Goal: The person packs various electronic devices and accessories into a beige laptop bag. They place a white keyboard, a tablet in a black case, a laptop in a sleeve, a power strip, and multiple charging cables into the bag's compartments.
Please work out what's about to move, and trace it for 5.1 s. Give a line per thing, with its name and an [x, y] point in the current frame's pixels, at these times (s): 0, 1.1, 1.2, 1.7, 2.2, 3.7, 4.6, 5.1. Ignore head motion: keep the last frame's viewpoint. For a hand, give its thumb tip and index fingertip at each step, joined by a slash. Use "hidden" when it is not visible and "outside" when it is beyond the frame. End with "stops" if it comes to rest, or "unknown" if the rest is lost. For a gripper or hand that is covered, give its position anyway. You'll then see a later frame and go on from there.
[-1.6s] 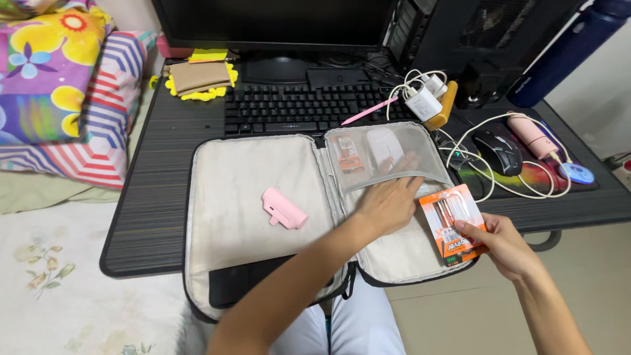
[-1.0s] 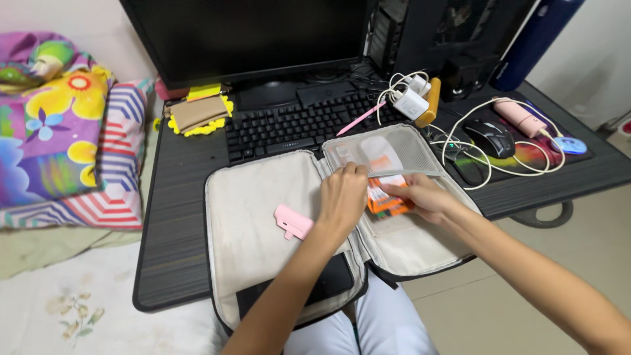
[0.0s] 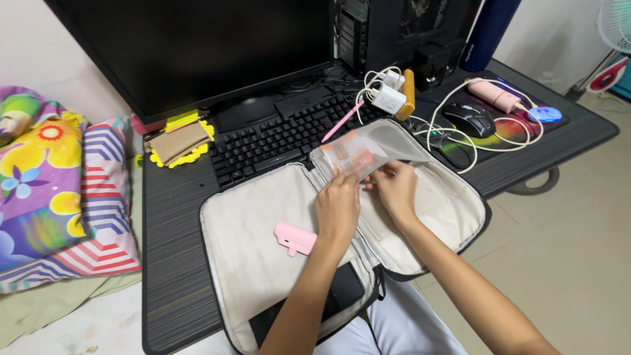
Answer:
orange and white retail package: [355, 161] [358, 181] stops
small pink power bank: [295, 239] [295, 239] [295, 239] [295, 239] [295, 239] [249, 193] [156, 162] [119, 160]
left hand: [356, 186]/[354, 176] [371, 165]/[352, 142] [373, 164]/[354, 141] [264, 231]/[253, 199] [279, 273]/[277, 237] [252, 229]/[238, 197] [192, 193]/[150, 188] [268, 181]/[232, 158]
right hand: [374, 171]/[371, 168] [377, 173]/[389, 174] [375, 174]/[386, 172] [397, 229]/[391, 202] [296, 272]/[284, 237] [293, 260]/[286, 202] [330, 198]/[310, 146] [392, 156]/[380, 117]

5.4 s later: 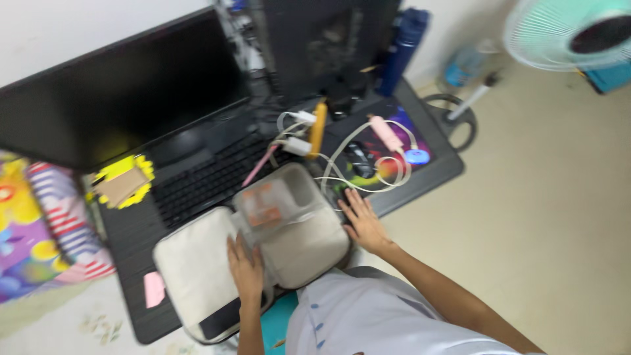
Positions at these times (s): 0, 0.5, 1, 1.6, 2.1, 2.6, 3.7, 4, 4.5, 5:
left hand: [256, 248]/[237, 233] [432, 221]/[433, 190] [586, 318]/[617, 313] outside outside outside outside outside outside outside
right hand: [344, 227]/[340, 201] [515, 263]/[548, 246] outside outside outside outside outside outside outside outside

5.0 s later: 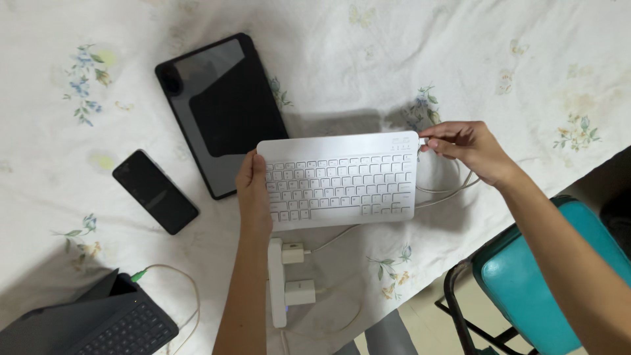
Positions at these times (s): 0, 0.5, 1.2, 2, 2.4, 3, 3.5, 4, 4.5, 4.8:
white wireless keyboard: [338, 180] [338, 180] [348, 181] [335, 160] [343, 164] [342, 166] [342, 166] [342, 166] [342, 162] [349, 170]
charging cable with orange tip: [449, 187] [445, 191] [463, 186] [454, 184] [447, 158] [459, 159] stops
small white charger plug: [293, 253] [293, 253] [293, 253] [293, 253] [293, 253] [284, 257] [292, 247] [333, 241] [337, 229] [337, 229]
white power strip: [277, 282] [277, 282] [277, 282] [277, 282] [277, 282] [283, 275] [290, 273] [257, 269] stops
left hand: [258, 155]/[274, 151] [256, 154]/[270, 151] [263, 152]/[276, 145] [267, 154]/[269, 149] [277, 173]/[271, 158] [273, 246]/[266, 236] [268, 236]/[269, 234] [250, 237]/[243, 240] [309, 194]/[285, 181] [302, 187]/[297, 176]
right hand: [432, 144]/[423, 137] [426, 144]/[423, 151] [440, 142]/[435, 145] [454, 135]/[451, 136] [419, 168]/[432, 148] [295, 262]/[280, 245] [295, 256]/[287, 242] [332, 261]/[322, 240] [391, 159]/[409, 138] [393, 173]/[408, 146]

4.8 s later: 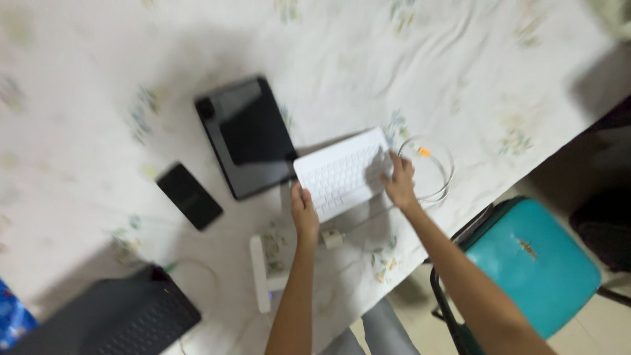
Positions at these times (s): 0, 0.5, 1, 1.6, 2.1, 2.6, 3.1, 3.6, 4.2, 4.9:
white wireless keyboard: [344, 174] [373, 229] outside outside outside outside outside outside outside outside
left hand: [305, 189]/[301, 182] [277, 229]/[282, 209] [339, 323]/[350, 295] outside outside outside outside outside outside outside
right hand: [381, 176]/[391, 153] [448, 236]/[442, 208] outside outside outside outside outside outside outside outside

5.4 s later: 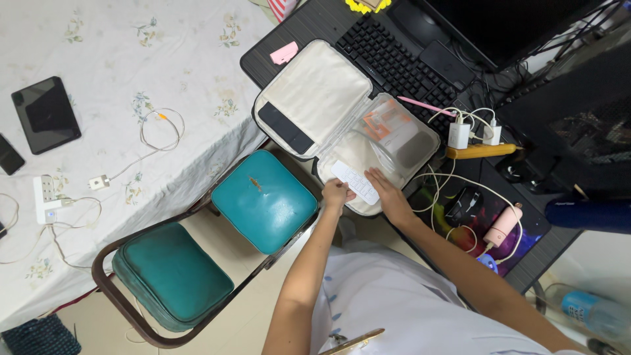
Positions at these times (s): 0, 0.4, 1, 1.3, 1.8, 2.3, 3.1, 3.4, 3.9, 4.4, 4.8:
white wireless keyboard: [355, 183] [342, 184] [342, 184] [342, 184] [342, 184] hidden hidden hidden hidden hidden hidden
charging cable with orange tip: [161, 130] [161, 130] [161, 130] [161, 130] [161, 130] [161, 130] [161, 130] [161, 130] [161, 130] [161, 130] [151, 152]
small white charger plug: [98, 182] [98, 182] [98, 182] [98, 182] [98, 182] [98, 182] [98, 182] [98, 182] [98, 182] [112, 195] [68, 192]
left hand: [347, 182]/[349, 181] [336, 182]/[335, 184] [301, 223]/[293, 210] [281, 264]/[258, 249] outside outside outside outside outside [26, 209]/[27, 207] [36, 204]/[36, 200]
right hand: [385, 194]/[368, 172] [378, 194]/[366, 177] [346, 200]/[347, 172] [325, 212]/[313, 192] [262, 258]/[245, 243] [99, 340]/[86, 328] [17, 265]/[11, 252] [16, 245]/[12, 230] [45, 199]/[46, 188] [83, 199]/[75, 185] [61, 198]/[62, 187]

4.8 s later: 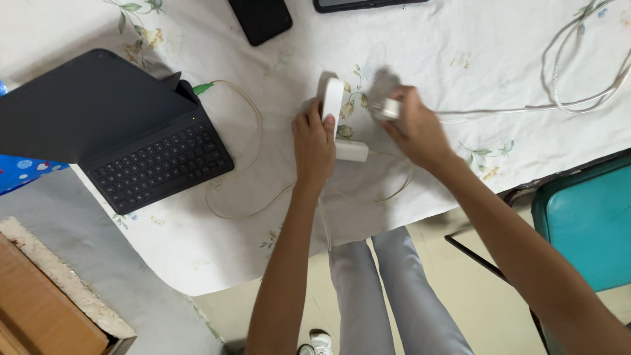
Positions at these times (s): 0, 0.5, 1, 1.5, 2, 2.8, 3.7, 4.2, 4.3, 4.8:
charging cable with orange tip: [585, 79] [583, 79] [583, 71] [592, 66] [556, 81] [559, 39] [346, 73] outside outside [562, 238]
small white charger plug: [389, 108] [361, 101] [361, 95] [388, 82] [388, 82] [388, 82] hidden hidden hidden hidden
white power strip: [331, 118] [328, 128] [336, 126] [345, 119] [384, 105] [384, 105] [384, 105] [384, 105] [384, 105] hidden
tablet in black and grey case: [365, 4] [365, 4] [365, 4] [365, 4] [365, 4] outside [553, 77] hidden hidden hidden
left hand: [330, 116]/[318, 98] [324, 110]/[327, 90] [333, 108]/[334, 91] [337, 120]/[326, 94] [352, 109]/[353, 84] [306, 128]/[319, 119] [386, 117]/[369, 81] unknown
right hand: [381, 121]/[394, 95] [361, 113]/[359, 89] [360, 105]/[363, 81] [589, 30]/[610, 7] outside outside [560, 101]/[526, 80] unknown

